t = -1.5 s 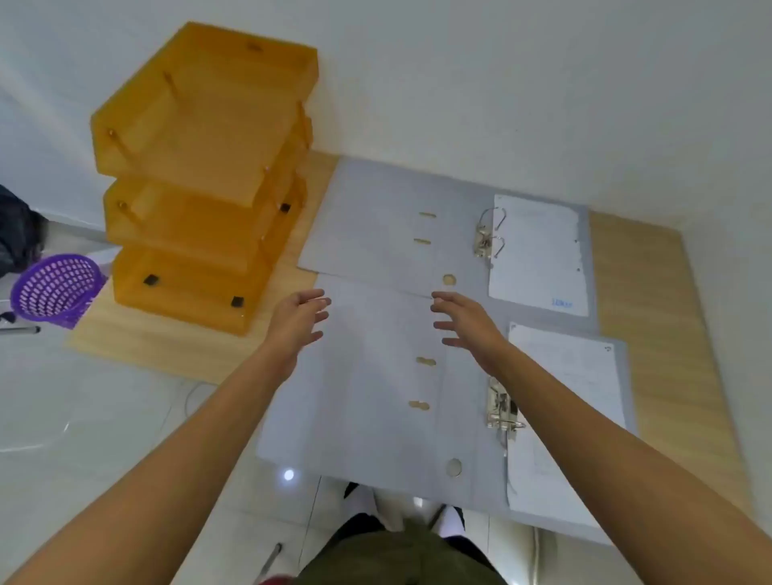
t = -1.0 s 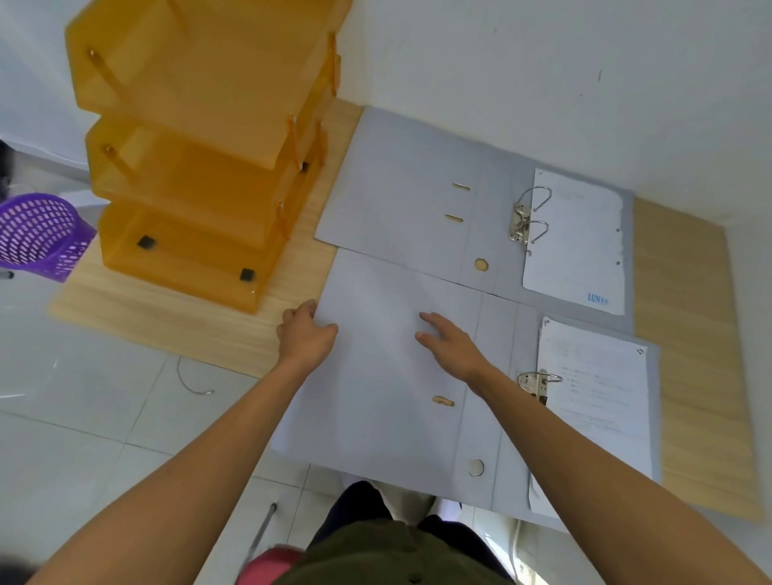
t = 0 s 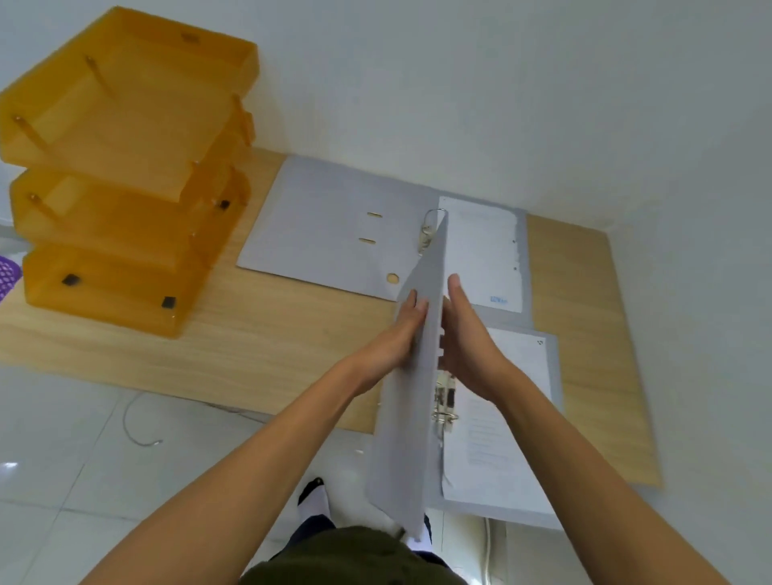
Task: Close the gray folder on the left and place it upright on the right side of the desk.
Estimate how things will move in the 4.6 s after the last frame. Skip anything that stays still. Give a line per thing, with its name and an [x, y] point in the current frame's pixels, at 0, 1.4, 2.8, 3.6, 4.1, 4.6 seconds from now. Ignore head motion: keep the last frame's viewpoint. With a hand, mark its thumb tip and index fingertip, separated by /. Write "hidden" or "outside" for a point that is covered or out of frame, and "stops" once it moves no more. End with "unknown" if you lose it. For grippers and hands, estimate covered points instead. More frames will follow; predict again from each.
gray lever-arch folder: [449, 416] [502, 426] [622, 291] [661, 244] [663, 239] [671, 240]
left hand: [428, 296]/[427, 288] [511, 392]/[491, 398] [628, 371]/[605, 284] [688, 300]/[663, 233] [704, 291]/[677, 229] [702, 293]/[680, 237]
right hand: [446, 275]/[411, 286] [554, 405]/[551, 386] [677, 339]/[698, 312] [731, 279]/[732, 279] [724, 290]/[744, 282] [721, 296]/[747, 283]

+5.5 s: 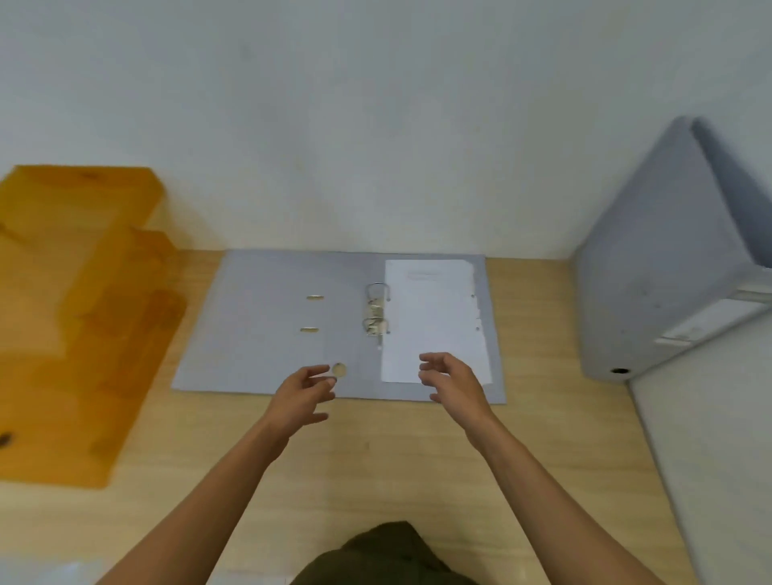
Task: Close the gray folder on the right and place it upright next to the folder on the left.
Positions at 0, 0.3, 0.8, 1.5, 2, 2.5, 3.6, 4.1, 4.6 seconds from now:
gray lever-arch folder: [346, 323] [346, 323] [346, 323] [351, 312] [390, 317] [428, 343] [467, 344] [516, 296] [569, 282]
left hand: [332, 379]/[330, 369] [216, 400]/[193, 392] [183, 367]/[167, 378] [216, 264]/[232, 265] [334, 210]/[352, 207] [381, 318]/[357, 302] [475, 298]/[483, 307] [585, 331]/[564, 281] [604, 364]/[582, 295]
right hand: [424, 374]/[418, 360] [327, 370]/[326, 359] [300, 372]/[310, 357] [276, 282]/[291, 278] [343, 203]/[344, 211] [479, 313]/[480, 299] [488, 294]/[486, 293] [582, 292]/[608, 230] [632, 336]/[661, 277]

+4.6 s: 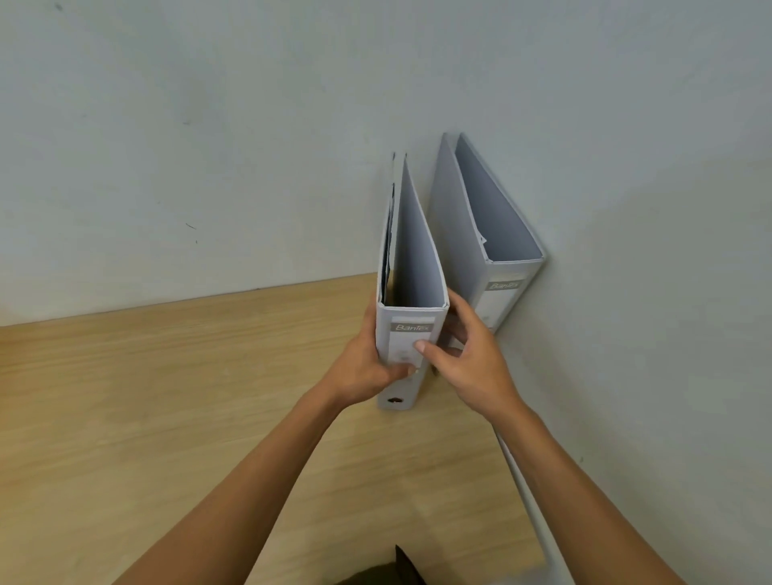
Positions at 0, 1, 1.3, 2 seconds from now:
gray lever-arch folder: [409, 289] [444, 288] [435, 278] [431, 261]
left hand: [413, 370]/[393, 306] [448, 362]/[423, 300] [439, 350]/[419, 294] [439, 329]/[414, 280]
right hand: [414, 343]/[432, 282] [467, 335]/[477, 318] [459, 322]/[468, 324] [462, 302]/[471, 318]

